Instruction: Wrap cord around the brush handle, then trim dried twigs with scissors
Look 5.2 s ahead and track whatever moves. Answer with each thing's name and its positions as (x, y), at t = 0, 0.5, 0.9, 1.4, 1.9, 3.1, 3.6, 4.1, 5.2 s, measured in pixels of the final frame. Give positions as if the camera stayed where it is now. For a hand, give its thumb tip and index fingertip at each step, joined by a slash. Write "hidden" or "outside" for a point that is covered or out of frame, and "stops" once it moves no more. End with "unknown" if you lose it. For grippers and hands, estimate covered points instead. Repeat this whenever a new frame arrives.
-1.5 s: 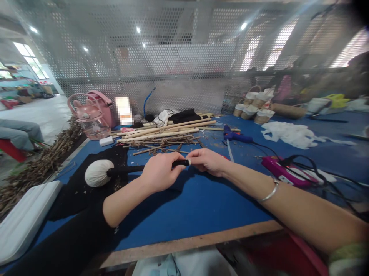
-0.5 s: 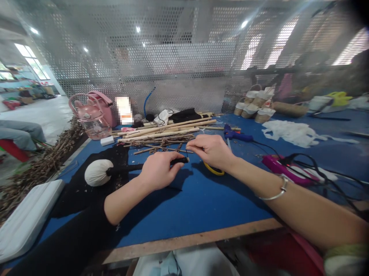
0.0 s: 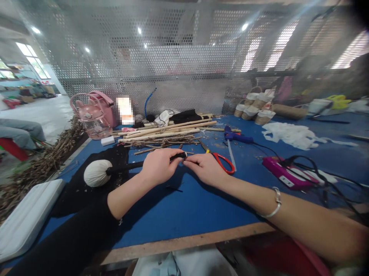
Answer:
black-handled brush with white ball head: (134, 166) (134, 167) (133, 167) (133, 168) (133, 168) (140, 169) (143, 167) (143, 162) (144, 161)
blue hot glue gun: (234, 136) (234, 136) (234, 136) (234, 136) (234, 136) (234, 136) (234, 136) hidden (230, 144)
thin black cord: (184, 159) (188, 150) (184, 156) (183, 158) (185, 156) (191, 172) (194, 177) hidden hidden
left hand: (180, 158)/(183, 152) (181, 161)/(184, 155) (180, 161)/(183, 156) (180, 163)/(184, 157) (180, 164)/(184, 158) (185, 178)/(181, 176) (188, 182)/(186, 178) (182, 173)/(186, 166) (183, 175)/(184, 166)
right hand: (185, 164)/(183, 169) (193, 146)/(188, 150) (184, 154)/(183, 160) (191, 164)/(190, 167) (186, 156)/(187, 159) (193, 171)/(193, 172) (197, 176)/(198, 177) (212, 131)/(210, 135) (238, 153)/(229, 155)

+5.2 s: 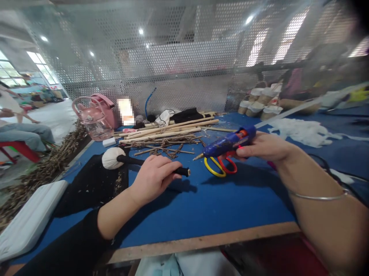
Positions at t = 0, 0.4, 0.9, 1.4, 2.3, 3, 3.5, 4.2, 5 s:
blue hot glue gun: (229, 143) (219, 147) (216, 147) (217, 148) (217, 149) (233, 119) (234, 128) (235, 138) (235, 138)
right hand: (236, 153)/(228, 155) (226, 155)/(222, 163) (223, 155)/(225, 162) (223, 155)/(229, 161) (224, 158)/(222, 160) (241, 133)/(235, 113) unknown

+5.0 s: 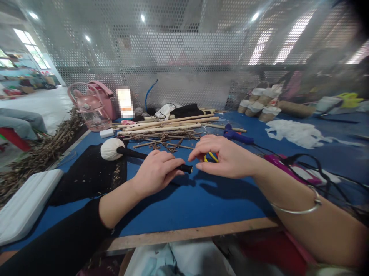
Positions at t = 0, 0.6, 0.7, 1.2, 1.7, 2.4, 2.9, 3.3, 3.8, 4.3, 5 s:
black-handled brush with white ball head: (142, 156) (142, 157) (143, 157) (143, 157) (142, 157) (139, 153) (137, 154) (122, 182) outside (118, 167) (167, 191)
scissors with red and yellow handles: (211, 156) (211, 156) (211, 156) (211, 156) (211, 156) (211, 156) (211, 156) (218, 164) (217, 161) (238, 173) (176, 155)
left hand: (183, 173)/(185, 164) (183, 173)/(185, 164) (183, 174)/(185, 165) (183, 174)/(185, 165) (183, 174)/(184, 164) (176, 163)/(183, 156) (177, 164)/(180, 158) (211, 200)/(212, 175) (206, 259)/(206, 230) (180, 170)/(179, 163) outside/(200, 247)
right hand: (199, 164)/(192, 164) (195, 158)/(196, 164) (194, 157)/(195, 162) (197, 166)/(192, 166) (192, 159)/(194, 166) (188, 170)/(189, 169) (205, 148)/(200, 143) (214, 153)/(215, 146) (210, 156)/(215, 151) (239, 190)/(222, 159) (161, 182)/(163, 161)

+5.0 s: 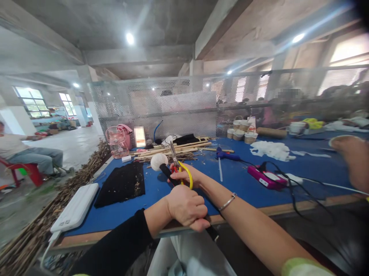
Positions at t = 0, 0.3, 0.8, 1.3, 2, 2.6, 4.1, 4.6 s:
black-handled brush with white ball head: (175, 182) (189, 179) (169, 162) (147, 158) (121, 153) (148, 163) (156, 169) (157, 167)
scissors with red and yellow handles: (179, 165) (190, 159) (202, 154) (224, 181) (214, 186) stops
left hand: (211, 225)/(197, 215) (183, 166)/(183, 170) (176, 161)/(175, 163) (155, 153)/(156, 157) (134, 149)/(135, 153) (160, 159)/(159, 161) (173, 177)/(177, 175) (174, 175)/(178, 176)
right hand: (172, 177)/(171, 168) (182, 165)/(181, 158) (192, 154)/(193, 152) (225, 185)/(217, 171) (184, 180)/(178, 174) (185, 164)/(181, 163) (197, 174)/(196, 178) unknown

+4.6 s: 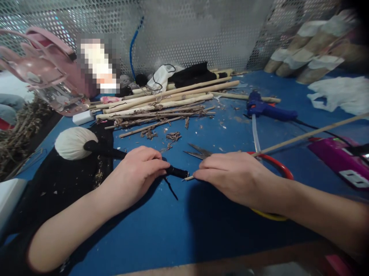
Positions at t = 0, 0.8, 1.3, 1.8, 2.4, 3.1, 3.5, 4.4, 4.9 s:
black-handled brush with white ball head: (121, 155) (121, 155) (121, 155) (119, 157) (125, 145) (123, 144) (122, 148) (100, 159) (138, 136)
long thin wooden stick: (282, 149) (274, 152) (277, 149) (277, 149) (280, 152) (272, 146) (290, 146) hidden hidden
left hand: (164, 169)/(172, 166) (165, 169)/(171, 167) (165, 169)/(172, 166) (164, 171)/(171, 165) (164, 162)/(166, 163) (165, 161)/(164, 165) (150, 163)/(165, 154) (129, 178)/(145, 169) unknown

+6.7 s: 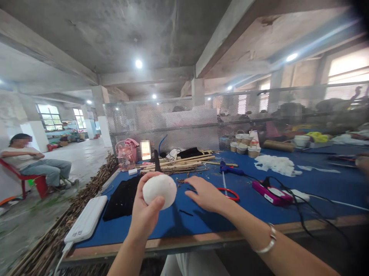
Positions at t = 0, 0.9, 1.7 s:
black-handled brush with white ball head: (158, 173) (170, 196) (180, 185)
scissors with red and yellow handles: (220, 194) (255, 199) (247, 199)
left hand: (163, 195)/(155, 176) (165, 224)/(160, 201) (130, 193)/(146, 182)
right hand: (195, 189)/(192, 184) (256, 203)/(253, 199) (187, 195)/(183, 191)

